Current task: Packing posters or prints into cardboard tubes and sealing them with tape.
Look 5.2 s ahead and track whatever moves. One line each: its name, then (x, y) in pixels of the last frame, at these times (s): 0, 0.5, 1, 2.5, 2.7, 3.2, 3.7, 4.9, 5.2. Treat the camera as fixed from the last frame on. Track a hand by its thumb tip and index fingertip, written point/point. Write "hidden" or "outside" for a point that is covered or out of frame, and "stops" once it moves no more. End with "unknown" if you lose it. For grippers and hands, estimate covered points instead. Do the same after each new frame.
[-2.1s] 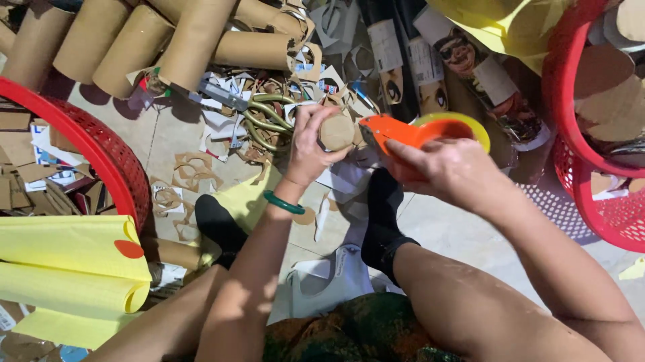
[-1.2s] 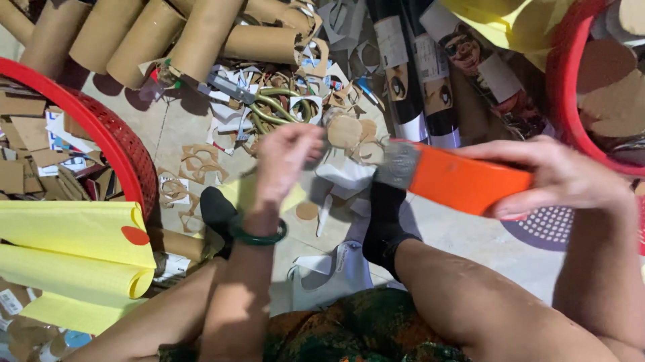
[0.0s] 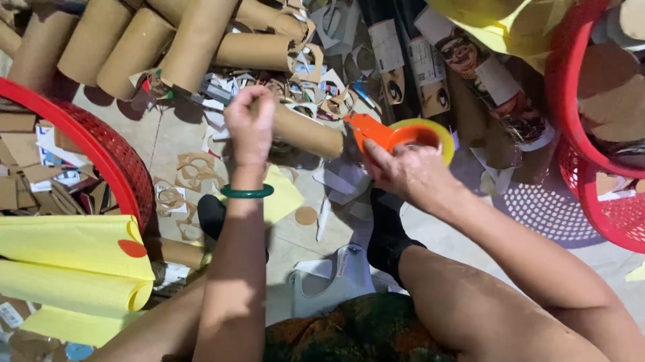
orange tape dispenser: (403, 141) (378, 172) (388, 185) stops
cardboard tube with white label: (305, 132) (326, 173) (339, 126) (361, 136) (338, 99) (389, 65) hidden hidden hidden
rolled poster with pig picture: (486, 78) (486, 78) (486, 78) (486, 78) (486, 78) (486, 78) (486, 78) (363, 93) (368, 108)
left hand: (273, 93)/(272, 93) (290, 118)/(295, 118) (337, 98)/(324, 91) (276, 102)/(297, 93) (345, 115)/(346, 90) (356, 100)/(370, 87) (329, 108)/(338, 91) (374, 119)/(376, 107) (365, 117)/(365, 102)
right hand: (374, 171)/(367, 144) (356, 162)/(353, 134) (345, 172)/(352, 111) (400, 147)/(386, 115) (398, 114)/(379, 100) (413, 100)/(387, 94) (376, 130)/(348, 98) (421, 107)/(422, 94) (442, 115)/(431, 111)

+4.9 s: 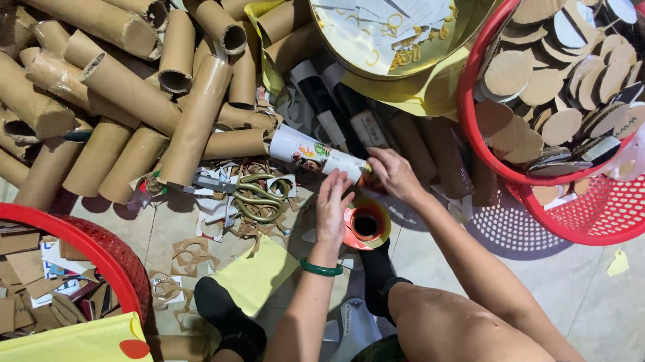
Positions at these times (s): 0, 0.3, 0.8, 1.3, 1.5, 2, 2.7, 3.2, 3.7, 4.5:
rolled poster with pig picture: (324, 160) (332, 171) (340, 171) (327, 181) (320, 187) (318, 193) (241, 150) (220, 149) (195, 160) (215, 187)
black and white rolled poster: (361, 119) (361, 119) (361, 119) (361, 119) (331, 132) (302, 144) (244, 127) (243, 114) (208, 126) (216, 146)
black and white rolled poster: (324, 111) (324, 111) (324, 111) (324, 111) (295, 101) (273, 106) (295, 146) (295, 146) (264, 152) (252, 156)
short cardboard tube: (413, 149) (413, 149) (413, 149) (413, 149) (364, 156) (333, 143) (322, 162) stops
plain cardboard tube: (446, 158) (446, 158) (444, 150) (404, 144) (380, 139) (353, 134) (310, 140) (369, 151) (310, 139) (313, 124)
small white rolled print with red emblem: hidden hidden hidden hidden hidden (312, 103) (312, 103) (312, 103) (312, 103) (280, 103)
left hand: (336, 181)/(337, 170) (329, 180)/(327, 167) (326, 181)/(309, 173) (317, 182)/(307, 173) (313, 184)/(297, 179) (326, 196)/(300, 183) (279, 172)/(243, 159) (280, 144)/(263, 125) (249, 147)/(231, 123) (280, 133)/(269, 117)
right hand: (372, 162)/(371, 151) (391, 164)/(382, 162) (434, 169)/(459, 143) (399, 168)/(417, 141) (384, 164)/(390, 139) (358, 166)/(371, 143) (333, 171)/(328, 129) (364, 159)/(375, 163) (328, 164)/(329, 139) (318, 145)/(322, 117)

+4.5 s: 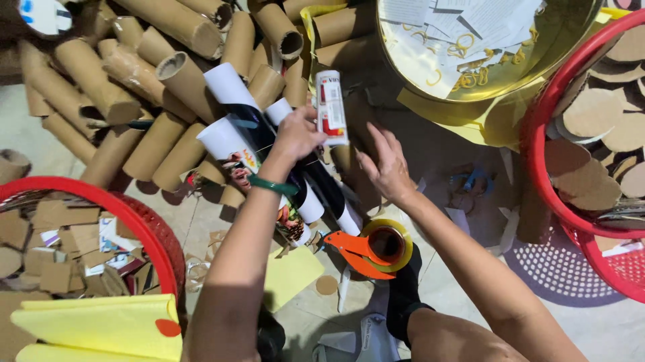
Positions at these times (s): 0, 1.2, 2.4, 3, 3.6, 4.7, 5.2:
plain cardboard tube: (365, 136) (368, 179) stops
small white rolled print with red emblem: (331, 107) (333, 215) (350, 202) (337, 189) (321, 179) (312, 175) (295, 178)
white paper label: hidden hidden hidden (465, 56) (423, 27) (313, 179) (299, 183)
left hand: (322, 135)/(313, 116) (329, 201)/(342, 198) (365, 211)/(338, 170) (359, 184)/(345, 165) (329, 171)/(333, 159) (307, 165)/(329, 149) (299, 171)/(310, 151)
right hand: (362, 155)/(371, 126) (386, 182)/(393, 180) (357, 207)/(366, 188) (454, 77)/(469, 75) (415, 44)/(431, 16) (354, 179)/(322, 171) (332, 199)/(301, 181)

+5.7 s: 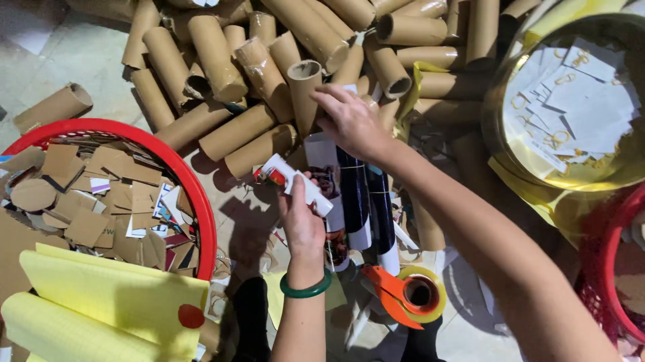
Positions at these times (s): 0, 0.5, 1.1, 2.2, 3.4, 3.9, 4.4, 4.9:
small white rolled print with red emblem: (297, 185) (278, 176) (314, 179) (341, 181) (385, 184) (386, 184) (375, 184) (373, 185)
white paper label: (299, 186) (285, 184) (314, 187) hidden hidden hidden hidden hidden
open-ended cardboard tube: (306, 96) (311, 100) (371, 174) (389, 185) (530, 227) stops
round gold tin of labels: (577, 103) (577, 103) (577, 103) (577, 103) (577, 103) (600, 89) (502, 55) (487, 29)
left hand: (298, 178)/(294, 169) (278, 174)/(271, 163) (317, 180)/(319, 165) (347, 187)/(346, 165) (394, 189)/(391, 166) (396, 189)/(390, 163) (384, 184)/(377, 159) (381, 182)/(376, 158)
right hand: (323, 124)/(313, 97) (326, 89)/(323, 79) (394, 123)/(392, 126) (383, 190)/(390, 175) (445, 193)/(450, 156) (514, 157)/(520, 133) (449, 132)/(446, 128) (471, 108)/(476, 95)

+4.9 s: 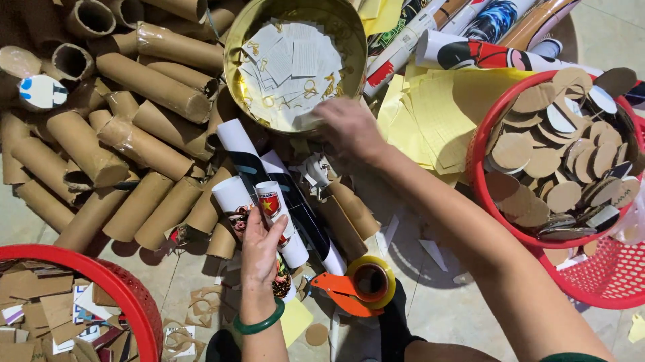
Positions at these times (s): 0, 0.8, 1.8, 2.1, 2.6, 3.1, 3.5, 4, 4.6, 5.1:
small white rolled print with red emblem: (280, 223) (329, 207) (348, 205) (337, 201) (337, 222) hidden hidden hidden hidden hidden
round gold tin of labels: (295, 62) (284, 118) stops
yellow paper sheet: (415, 126) (410, 128) (412, 130) (403, 138) (323, 210) (328, 225) (333, 221) (325, 206) (269, 222) (304, 227)
left hand: (284, 218)/(273, 197) (338, 212)/(328, 189) (358, 208)/(347, 185) (345, 204)/(336, 184) (335, 236)/(326, 207) (326, 227)/(324, 229) (326, 227)/(325, 225) (316, 213)/(290, 202) (269, 210)/(269, 204) (325, 229)/(313, 214)
right hand: (327, 123)/(323, 113) (413, 110)/(415, 109) (386, 151)/(385, 137) (373, 179)/(364, 167) (350, 255)/(331, 249) (336, 221)/(329, 215) (339, 253)/(326, 233) (329, 216)/(331, 195) (316, 234)/(313, 194) (333, 227)/(317, 212)

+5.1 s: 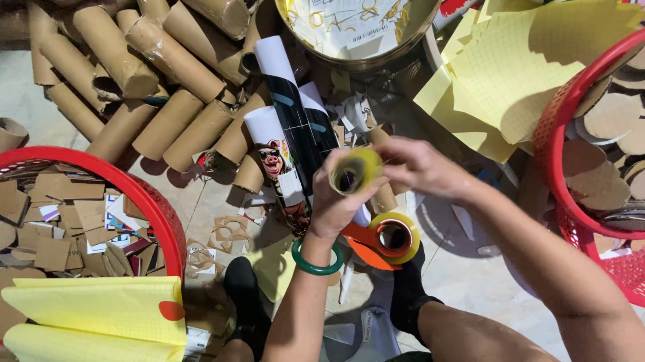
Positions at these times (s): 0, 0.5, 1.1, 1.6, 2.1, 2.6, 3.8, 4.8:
open-ended cardboard tube: (382, 197) (382, 197) (382, 197) (382, 197) (377, 173) (388, 190) (380, 180) (379, 193)
yellow paper sheet: (355, 171) (355, 183) (362, 154) (317, 160) (320, 188) (348, 249) (364, 215) (367, 189)
left hand: (375, 177)/(364, 159) (359, 167)/(354, 160) (370, 178)/(350, 152) (338, 159)/(321, 149) (335, 177)/(325, 174) (346, 216)/(363, 231) (359, 183)/(379, 190) (363, 189)/(361, 171)
right hand: (382, 177)/(366, 157) (385, 197)/(363, 176) (385, 138)/(375, 130) (375, 161)/(372, 146) (373, 177)/(381, 147) (369, 211)/(355, 182) (391, 264)/(366, 241) (375, 194)/(370, 168)

